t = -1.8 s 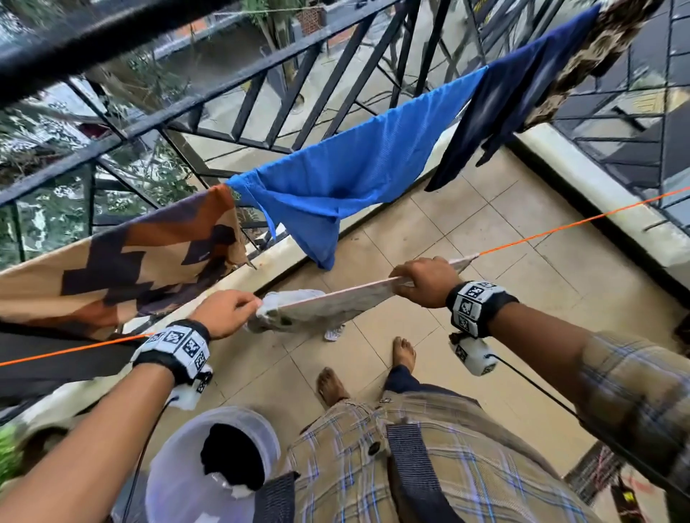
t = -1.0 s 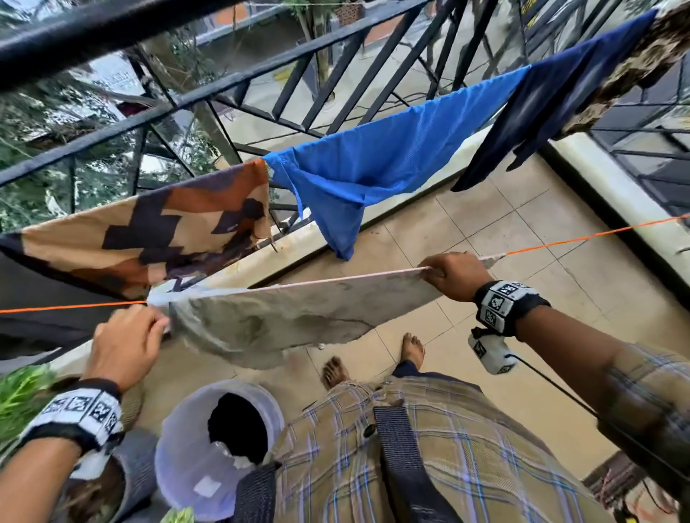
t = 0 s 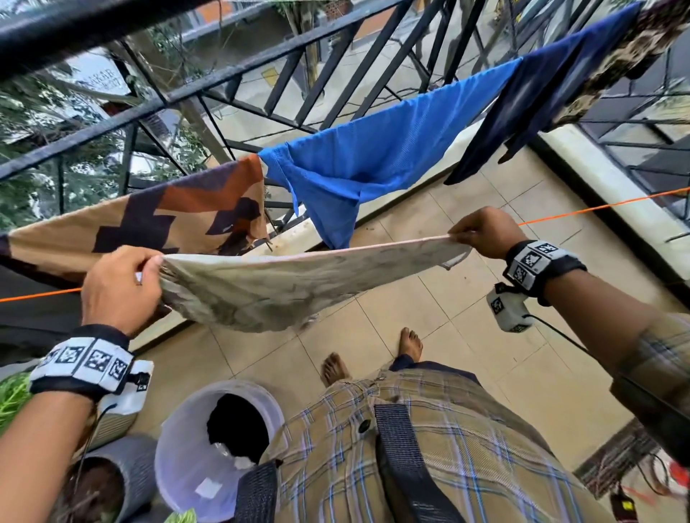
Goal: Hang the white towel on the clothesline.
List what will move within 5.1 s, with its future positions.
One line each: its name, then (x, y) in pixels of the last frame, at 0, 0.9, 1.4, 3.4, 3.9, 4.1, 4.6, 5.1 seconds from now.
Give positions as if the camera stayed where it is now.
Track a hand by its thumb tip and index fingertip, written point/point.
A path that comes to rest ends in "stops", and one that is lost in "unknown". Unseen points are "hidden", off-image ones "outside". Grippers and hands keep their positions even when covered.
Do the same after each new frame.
white towel: (307, 280) (326, 271) (288, 276) (321, 268) (335, 273) (323, 272) (327, 259) (347, 269)
left hand: (153, 261)/(158, 263) (190, 270)/(188, 280) (85, 272)/(90, 281) (137, 242)/(119, 235) (143, 244)/(140, 222) (120, 253)/(117, 234) (126, 238)/(132, 212) (166, 273)/(158, 254)
right hand: (457, 236)/(454, 236) (464, 226)/(461, 225) (466, 228)/(457, 227) (504, 216)/(504, 219) (488, 227)/(486, 229) (507, 220)/(497, 222) (545, 168)/(553, 182) (521, 172)/(530, 172)

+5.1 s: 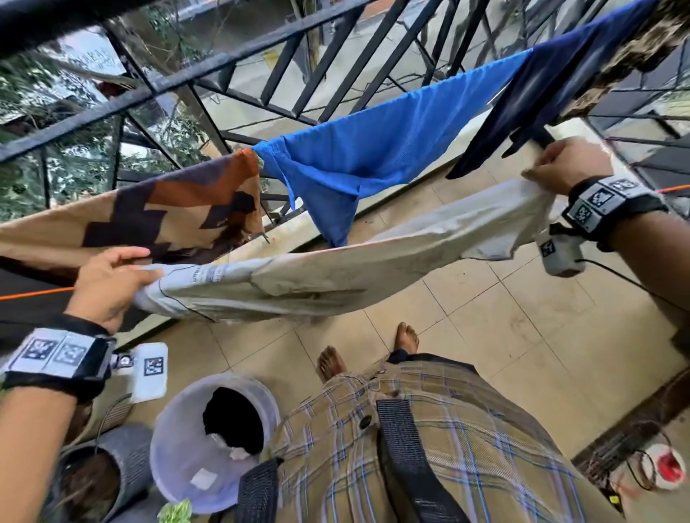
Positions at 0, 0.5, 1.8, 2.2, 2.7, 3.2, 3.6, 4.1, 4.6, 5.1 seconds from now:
white towel: (345, 272) (326, 281) (359, 274) (381, 275) (366, 281) (369, 270) (345, 270) (223, 302) (147, 318) (116, 301)
left hand: (158, 272)/(149, 253) (154, 284)/(164, 276) (229, 278)/(231, 277) (235, 281)/(235, 285) (232, 284)/(231, 288) (218, 296)/(220, 273) (202, 292)/(217, 276) outside/(15, 322) (3, 333)/outside outside
right hand: (528, 174)/(539, 174) (477, 236)/(471, 227) (533, 220)/(540, 225) (584, 208)/(582, 224) (570, 186)/(578, 183) (476, 235)/(470, 227) (424, 252)/(420, 240) (278, 278)/(280, 274) (164, 289)/(172, 276) (133, 289)/(133, 275)

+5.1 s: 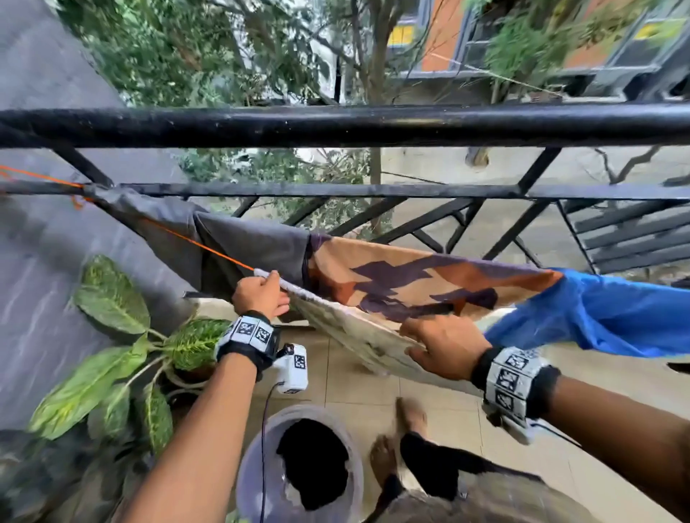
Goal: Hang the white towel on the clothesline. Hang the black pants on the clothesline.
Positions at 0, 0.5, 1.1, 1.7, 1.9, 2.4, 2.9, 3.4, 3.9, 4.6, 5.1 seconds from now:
white towel: (372, 343) (307, 326) (279, 332) (307, 330) (309, 326) (296, 331) (263, 300) (259, 300) (258, 298) (332, 287) (332, 287)
left hand: (275, 273)/(282, 287) (198, 262)/(210, 275) (119, 223)/(132, 233) (124, 226)/(135, 220) (125, 217)/(131, 212) (116, 208)/(115, 206) (250, 294)/(246, 286) (406, 373)/(410, 348) (385, 397)/(379, 370) outside outside
right hand: (406, 350)/(403, 331) (334, 331)/(334, 321) (247, 299)/(247, 282) (288, 308)/(286, 285) (309, 314)/(306, 296) (288, 312)/(287, 290) (420, 357)/(420, 345) (473, 381)/(477, 385) (460, 372)/(459, 357) outside outside

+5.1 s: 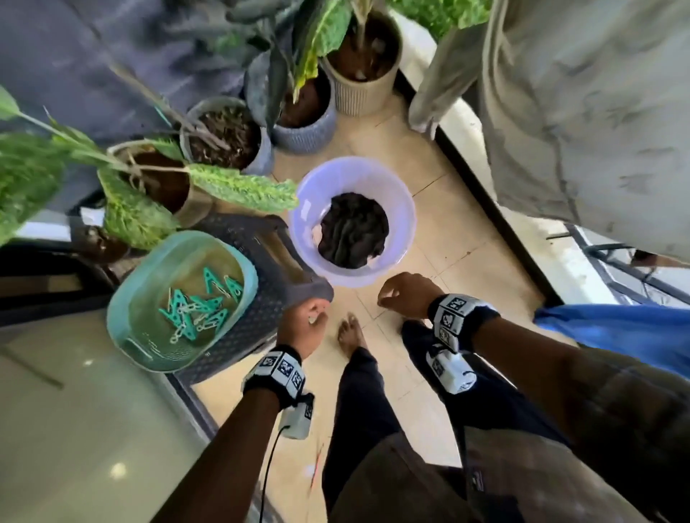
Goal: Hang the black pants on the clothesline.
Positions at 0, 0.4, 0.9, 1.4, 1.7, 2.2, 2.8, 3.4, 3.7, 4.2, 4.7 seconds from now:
black striped pants: (353, 230) (353, 230) (345, 252) (347, 243) (348, 246) (363, 248) (371, 269) (343, 261) (344, 252) (400, 234) (389, 246)
left hand: (323, 316)/(329, 310) (329, 284)/(331, 279) (331, 289)/(304, 267) (332, 291)/(302, 268) (329, 289)/(302, 267) (361, 305)/(343, 273) (359, 277)/(332, 281) (353, 164)/(327, 171) (356, 142)/(314, 155) (345, 136)/(314, 179) (384, 181)/(349, 209)
right hand: (378, 303)/(379, 303) (349, 256)/(351, 259) (334, 249)/(329, 243) (352, 261)/(352, 259) (336, 248)/(346, 249) (370, 243)/(374, 248) (382, 243)/(402, 240) (394, 272)/(381, 260) (354, 294)/(359, 263) (481, 217)/(509, 226) (417, 208)/(401, 143)

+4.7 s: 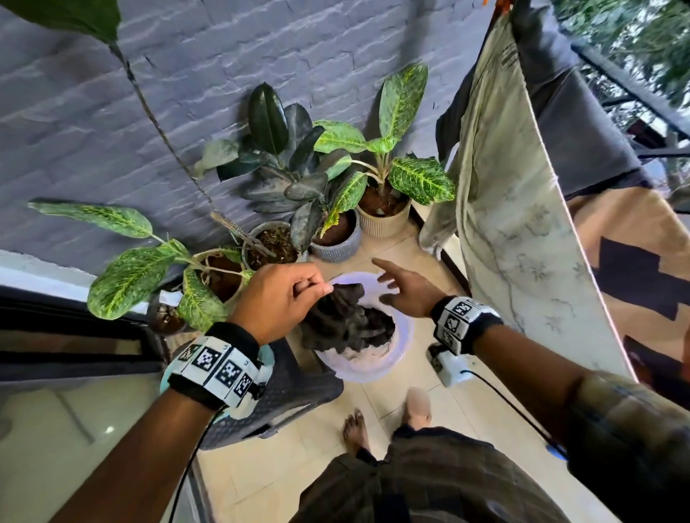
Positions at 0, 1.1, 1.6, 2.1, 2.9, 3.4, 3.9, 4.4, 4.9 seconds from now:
black striped pants: (340, 320) (347, 341) (344, 345) (328, 377) (325, 378) (334, 364) (338, 350) (339, 366) (336, 379)
left hand: (328, 285)/(313, 297) (287, 286)/(283, 299) (272, 314)/(267, 325) (316, 334)/(323, 299) (334, 327)/(338, 335) (336, 286)/(335, 302) (292, 282)/(302, 281) (308, 300)/(287, 307) (329, 347)/(329, 319)
right hand: (379, 302)/(373, 261) (391, 338)/(381, 333) (399, 298)/(400, 302) (322, 340)/(319, 334) (341, 348)/(334, 335) (350, 333)/(349, 312) (346, 296)/(374, 289) (342, 313)/(358, 285) (390, 370)/(386, 337)

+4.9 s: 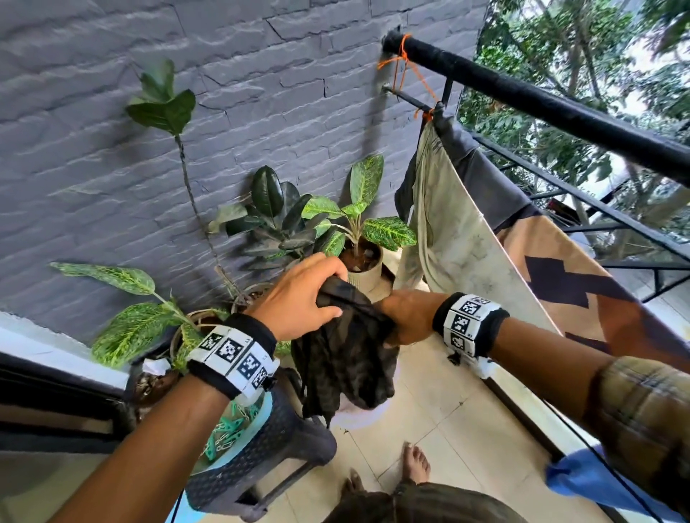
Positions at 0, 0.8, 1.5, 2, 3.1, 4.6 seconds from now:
black striped pants: (345, 347) (361, 335) (496, 425) outside outside outside
left hand: (341, 309)/(341, 284) (315, 345)/(304, 342) (431, 392)/(426, 386) outside (668, 449)/(675, 453) outside
right hand: (385, 346)/(378, 324) (393, 297)/(402, 300) (605, 464)/(618, 464) outside outside outside

